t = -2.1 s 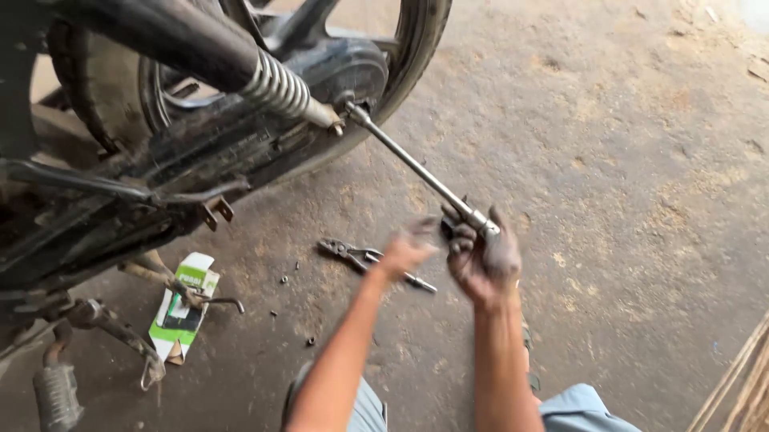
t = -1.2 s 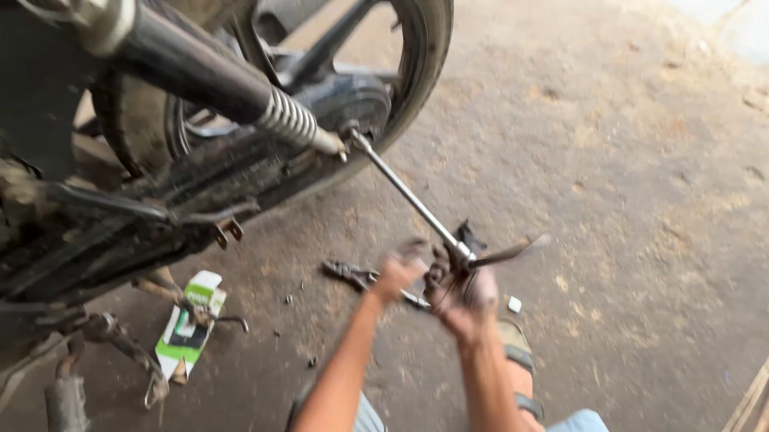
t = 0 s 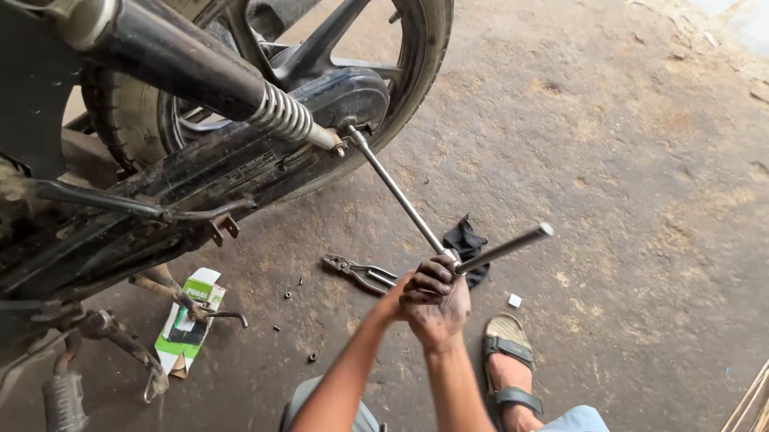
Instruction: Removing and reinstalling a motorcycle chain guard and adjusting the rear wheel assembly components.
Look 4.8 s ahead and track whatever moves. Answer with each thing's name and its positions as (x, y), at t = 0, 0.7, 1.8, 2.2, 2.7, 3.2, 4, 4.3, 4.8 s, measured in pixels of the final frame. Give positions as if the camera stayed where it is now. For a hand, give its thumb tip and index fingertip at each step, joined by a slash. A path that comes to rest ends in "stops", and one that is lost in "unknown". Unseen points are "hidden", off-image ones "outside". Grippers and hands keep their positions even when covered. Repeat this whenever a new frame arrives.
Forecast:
silver T-handle socket wrench: (419, 223) (441, 211) (447, 229) (434, 235) (436, 224) (429, 226) (422, 218) (430, 234) (416, 238)
left hand: (442, 283)/(447, 272) (401, 254)/(413, 259) (411, 265)/(418, 259) (450, 292)/(443, 281) (465, 291)/(445, 284) (451, 289)/(446, 308) (357, 135)/(377, 144) (378, 157)/(390, 169) (363, 162)/(372, 173)
right hand: (450, 255)/(452, 270) (479, 232)/(468, 227) (487, 246)/(456, 253) (479, 277)/(442, 273) (463, 270)/(472, 248) (466, 250)/(478, 266) (441, 253)/(443, 246) (453, 266)/(458, 254) (433, 264)/(436, 249)

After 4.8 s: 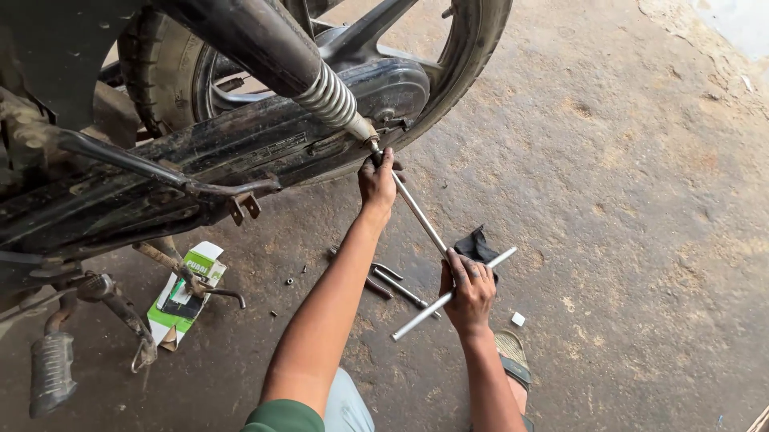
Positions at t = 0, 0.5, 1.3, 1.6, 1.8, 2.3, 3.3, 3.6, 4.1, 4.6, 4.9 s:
silver T-handle socket wrench: (431, 233) (429, 231) (425, 230) (425, 227) (414, 238) (286, 306) (251, 322) (233, 329) (245, 320) (231, 326) (243, 326)
left hand: (387, 147)/(394, 160) (435, 291)/(435, 268) (442, 337)/(459, 269) (392, 161)/(403, 170) (380, 157)/(383, 163) (245, 234)/(249, 236) (206, 239)/(210, 217) (203, 321)/(240, 266) (276, 367)/(281, 330) (270, 389)/(274, 363) (232, 321)/(242, 298)
right hand: (446, 261)/(451, 247) (442, 262)/(450, 245) (444, 275)/(446, 245) (436, 264)/(440, 245) (422, 276)/(422, 259) (298, 340)/(298, 322) (252, 355)/(250, 333) (230, 365)/(248, 331) (231, 388)/(241, 331) (230, 396)/(248, 329) (240, 374)/(257, 326)

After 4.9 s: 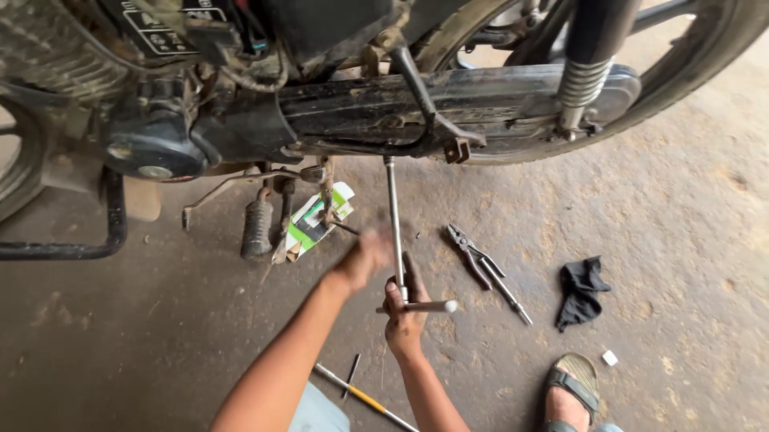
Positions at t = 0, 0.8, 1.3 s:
left hand: (396, 242)/(399, 228) (375, 147)/(390, 152) (376, 153)/(388, 158)

